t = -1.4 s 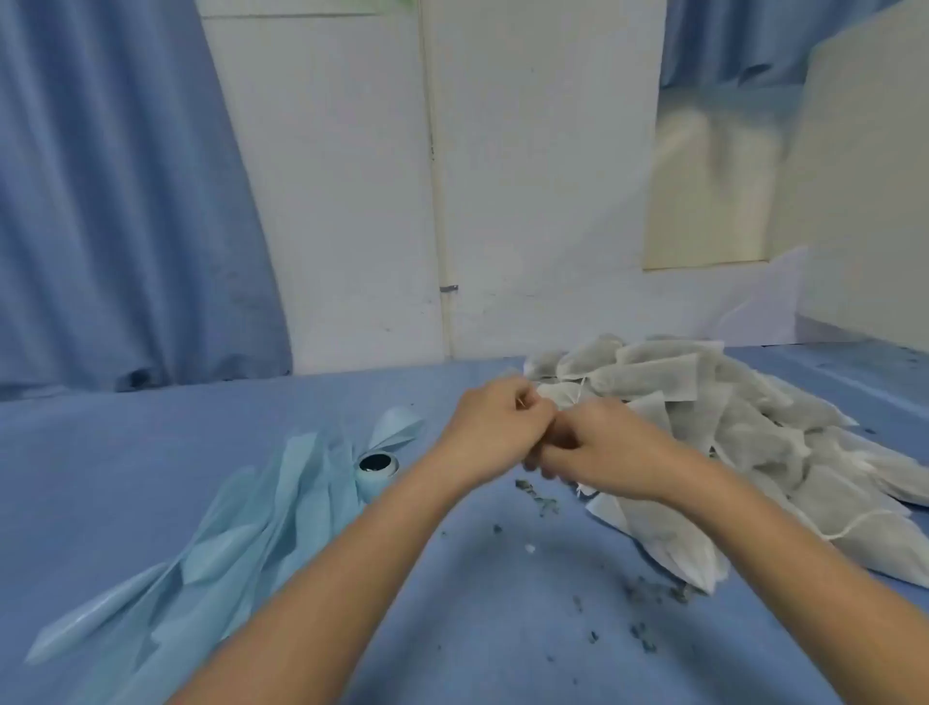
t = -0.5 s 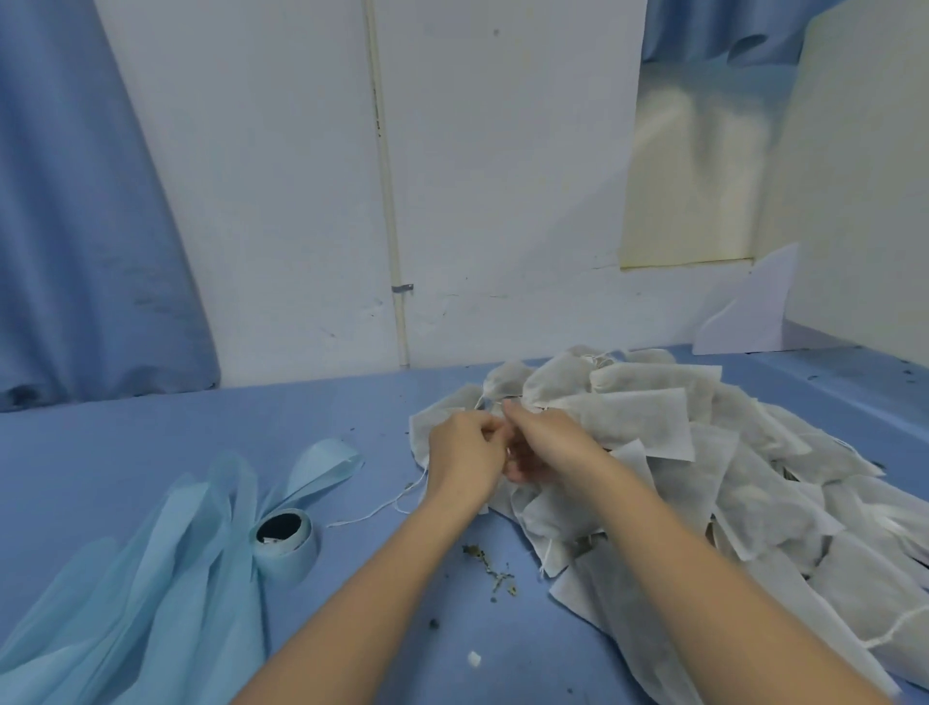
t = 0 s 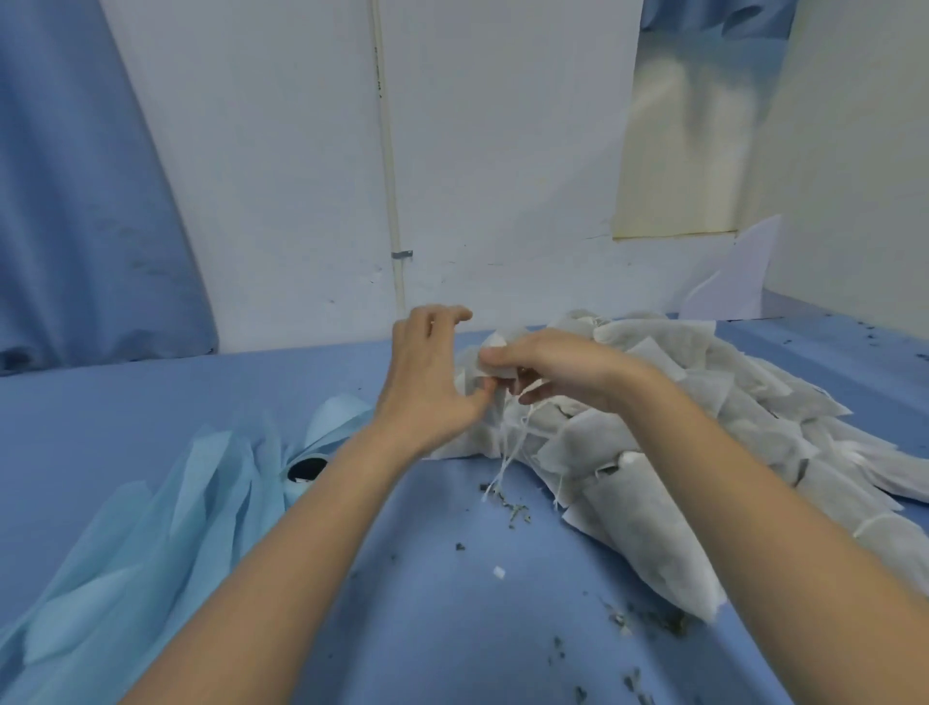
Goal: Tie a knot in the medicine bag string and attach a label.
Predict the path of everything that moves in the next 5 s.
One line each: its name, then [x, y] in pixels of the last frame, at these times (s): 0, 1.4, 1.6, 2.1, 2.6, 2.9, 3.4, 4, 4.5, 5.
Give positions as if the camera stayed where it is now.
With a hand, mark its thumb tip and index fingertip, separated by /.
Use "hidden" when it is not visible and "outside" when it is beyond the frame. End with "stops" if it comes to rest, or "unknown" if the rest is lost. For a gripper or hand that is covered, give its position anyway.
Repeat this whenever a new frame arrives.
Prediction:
white drawstring medicine bag: [476, 378] [422, 557] [423, 559] [428, 569] [421, 551] [433, 565] [439, 549] [434, 556] [430, 562] [469, 554]
left hand: [484, 377]/[471, 321] [443, 433]/[450, 439] [444, 441]/[447, 444] [437, 449]/[447, 460] [426, 451]/[437, 462] [427, 458]/[435, 469] [443, 460]/[450, 465] [438, 452]/[440, 454] [435, 434]/[446, 436] [391, 433]/[402, 432]
right hand: [472, 355]/[483, 384] [482, 439]/[472, 432] [473, 446]/[451, 416] [459, 476]/[418, 439] [437, 459]/[435, 468] [456, 446]/[452, 472] [447, 455]/[440, 461] [454, 450]/[455, 459] [446, 436]/[446, 444] [436, 443]/[439, 446]

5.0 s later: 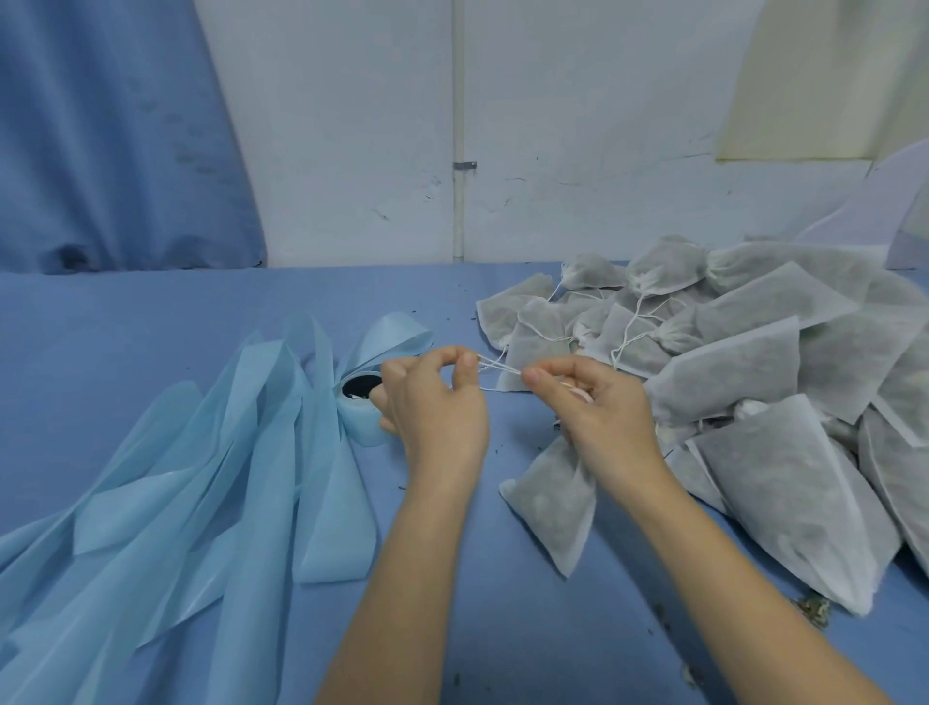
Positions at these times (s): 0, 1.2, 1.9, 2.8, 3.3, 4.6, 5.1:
white drawstring medicine bag: [555, 497] [499, 406] [314, 368] [357, 363] [362, 366] [375, 338] [438, 362]
light blue label roll: [363, 404] [363, 404] [363, 404] [394, 394] [398, 405] [386, 405] [386, 405]
small white printed label: hidden hidden hidden hidden [397, 420] [407, 389] [437, 358]
left hand: [465, 351]/[478, 351] [512, 384]/[518, 395] [293, 361]/[306, 357] [333, 351]/[334, 359] [341, 349]/[330, 357] [370, 332]/[364, 330] [438, 354]/[452, 346]
right hand: [521, 366]/[526, 369] [518, 384]/[515, 389] [399, 409]/[400, 362] [353, 419]/[393, 374] [393, 421]/[420, 388] [397, 396]/[417, 385] [424, 353]/[439, 346]

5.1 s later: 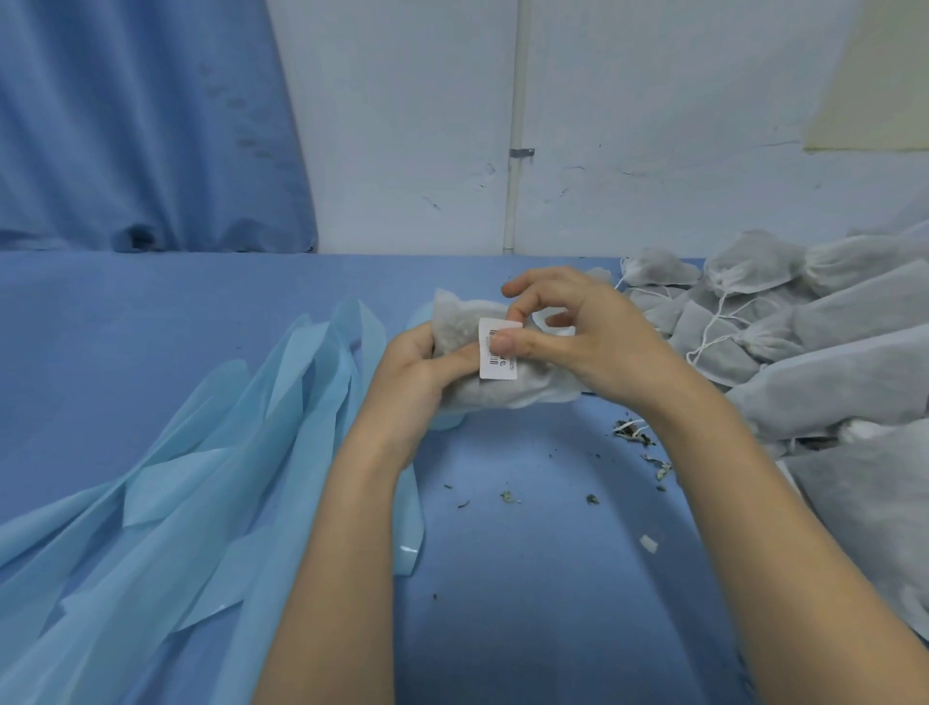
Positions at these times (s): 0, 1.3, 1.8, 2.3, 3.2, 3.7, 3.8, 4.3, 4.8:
white drawstring medicine bag: [501, 353] [465, 336] outside hidden hidden hidden hidden hidden hidden
white drawstring medicine bag: [594, 341] [594, 341] [594, 341] [602, 311] [562, 374] [556, 412] [561, 412] [523, 440] [552, 465]
small white printed label: [499, 349] [448, 321] outside hidden hidden hidden hidden hidden hidden
left hand: [499, 345]/[514, 336] [432, 288]/[456, 308] unknown
right hand: [483, 343]/[501, 335] [461, 336]/[518, 296] [319, 275]/[306, 249] [548, 347]/[555, 327] [543, 423]/[570, 415] [596, 386]/[595, 387] [603, 382]/[602, 383] [678, 384]/[659, 371] [607, 376]/[604, 404]

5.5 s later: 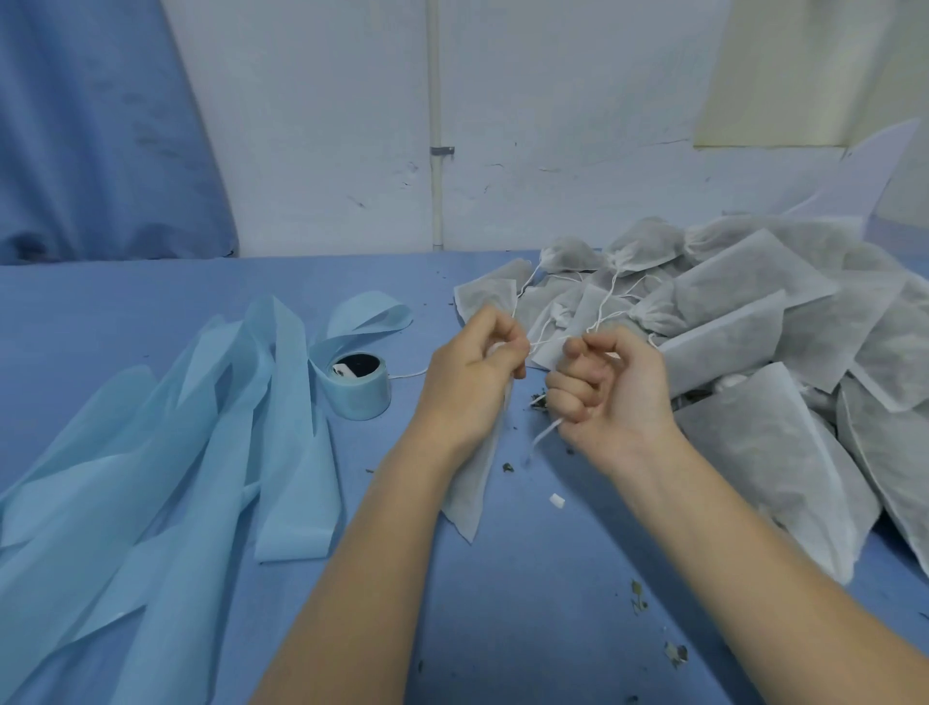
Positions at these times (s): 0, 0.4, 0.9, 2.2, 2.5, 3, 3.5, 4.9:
white drawstring medicine bag: [476, 458] [473, 461] [476, 469] [482, 479] [495, 481] [492, 480] [533, 482] [474, 366]
left hand: [523, 338]/[523, 353] [507, 342]/[510, 348] [508, 341]/[520, 358] [508, 353]/[521, 357] [528, 334]/[531, 327] [514, 321]/[524, 328] [461, 299]/[467, 300] [472, 351]/[484, 360]
right hand: [576, 346]/[577, 356] [537, 357]/[515, 305] [520, 372]/[489, 339] [521, 351]/[516, 353] [531, 343]/[532, 348] [527, 328]/[519, 334] [517, 325]/[520, 335] [499, 338]/[495, 345]

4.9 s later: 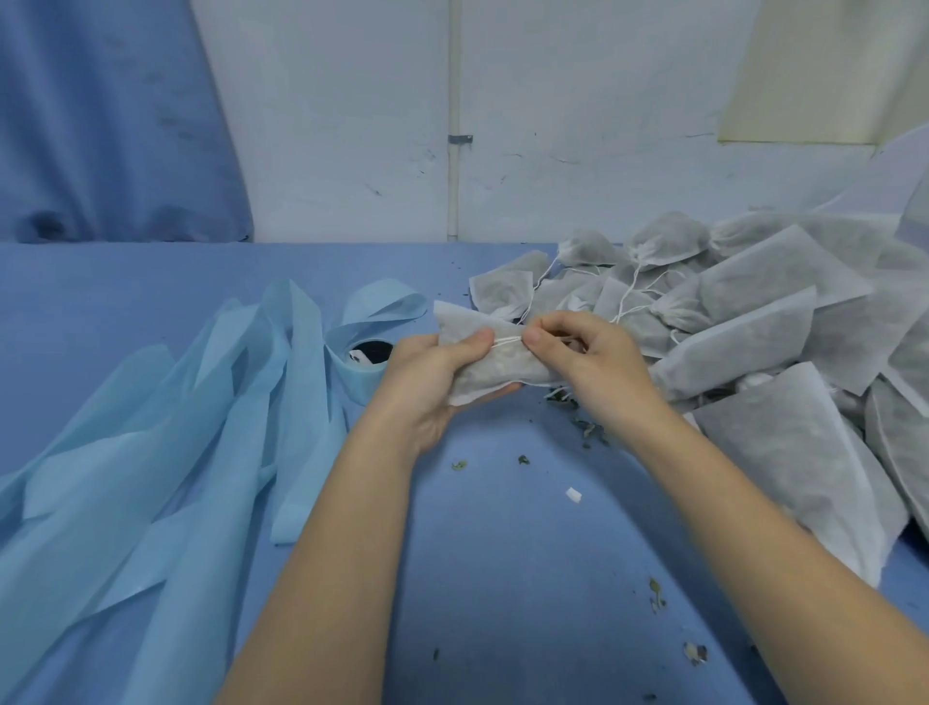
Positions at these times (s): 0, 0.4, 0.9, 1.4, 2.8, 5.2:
white drawstring medicine bag: [496, 356] [344, 302] [338, 311] [359, 326] [362, 328] outside
light blue label roll: [369, 369] [369, 369] [382, 364] [392, 377] stops
small white printed label: hidden hidden hidden [410, 388] [390, 414] hidden
left hand: [492, 341]/[504, 351] [327, 285]/[322, 298] [322, 298]/[316, 311] [341, 307]/[322, 318] [342, 305]/[326, 319] [413, 311]/[421, 309]
right hand: [520, 330]/[517, 336] [409, 394]/[416, 348] [356, 388]/[392, 342] [408, 398]/[425, 340] [372, 428]/[398, 412] [455, 284]/[450, 283]

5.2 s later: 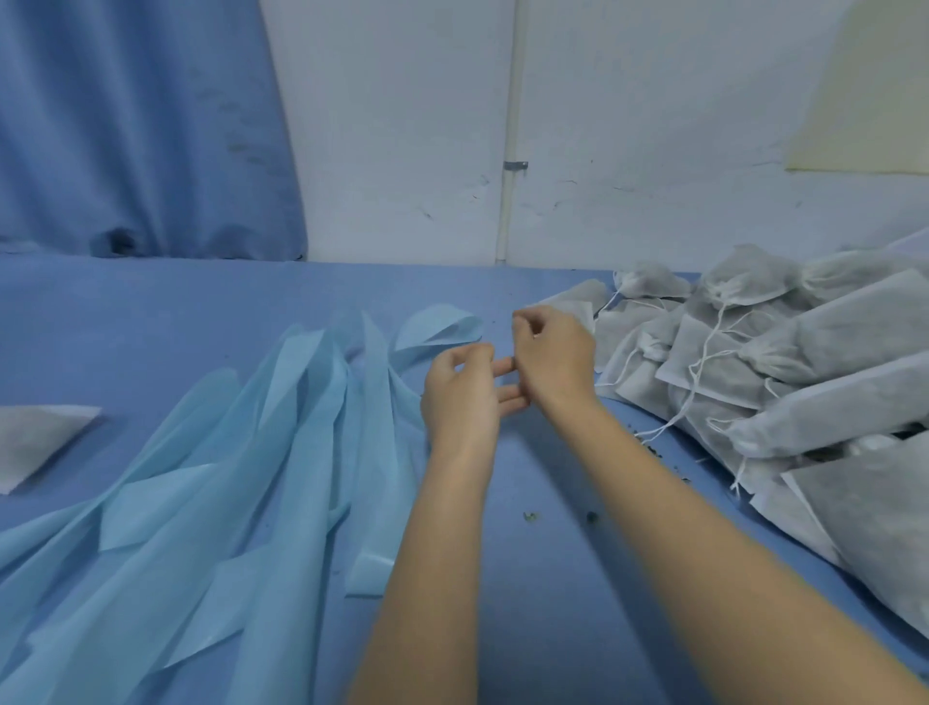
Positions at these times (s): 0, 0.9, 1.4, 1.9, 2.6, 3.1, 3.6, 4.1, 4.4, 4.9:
white drawstring medicine bag: [570, 310] [539, 355] [595, 414] [596, 414] [575, 433] [560, 447] [557, 447] [583, 424] [599, 409] [594, 438]
left hand: [485, 347]/[490, 344] [577, 354]/[546, 296] [657, 388]/[687, 373] [638, 349]/[662, 363] [613, 344]/[619, 362] [607, 339]/[627, 362] [614, 351]/[635, 379] [614, 339]/[622, 360] [632, 331]/[644, 320] [637, 324]/[632, 327]
right hand: [523, 317]/[514, 315] [600, 342]/[589, 299] [675, 326]/[667, 328] [693, 357]/[679, 353] [619, 393]/[578, 346] [635, 350]/[672, 342] [624, 359]/[640, 381] [628, 357]/[636, 369] [641, 344]/[651, 354] [644, 333]/[653, 349]

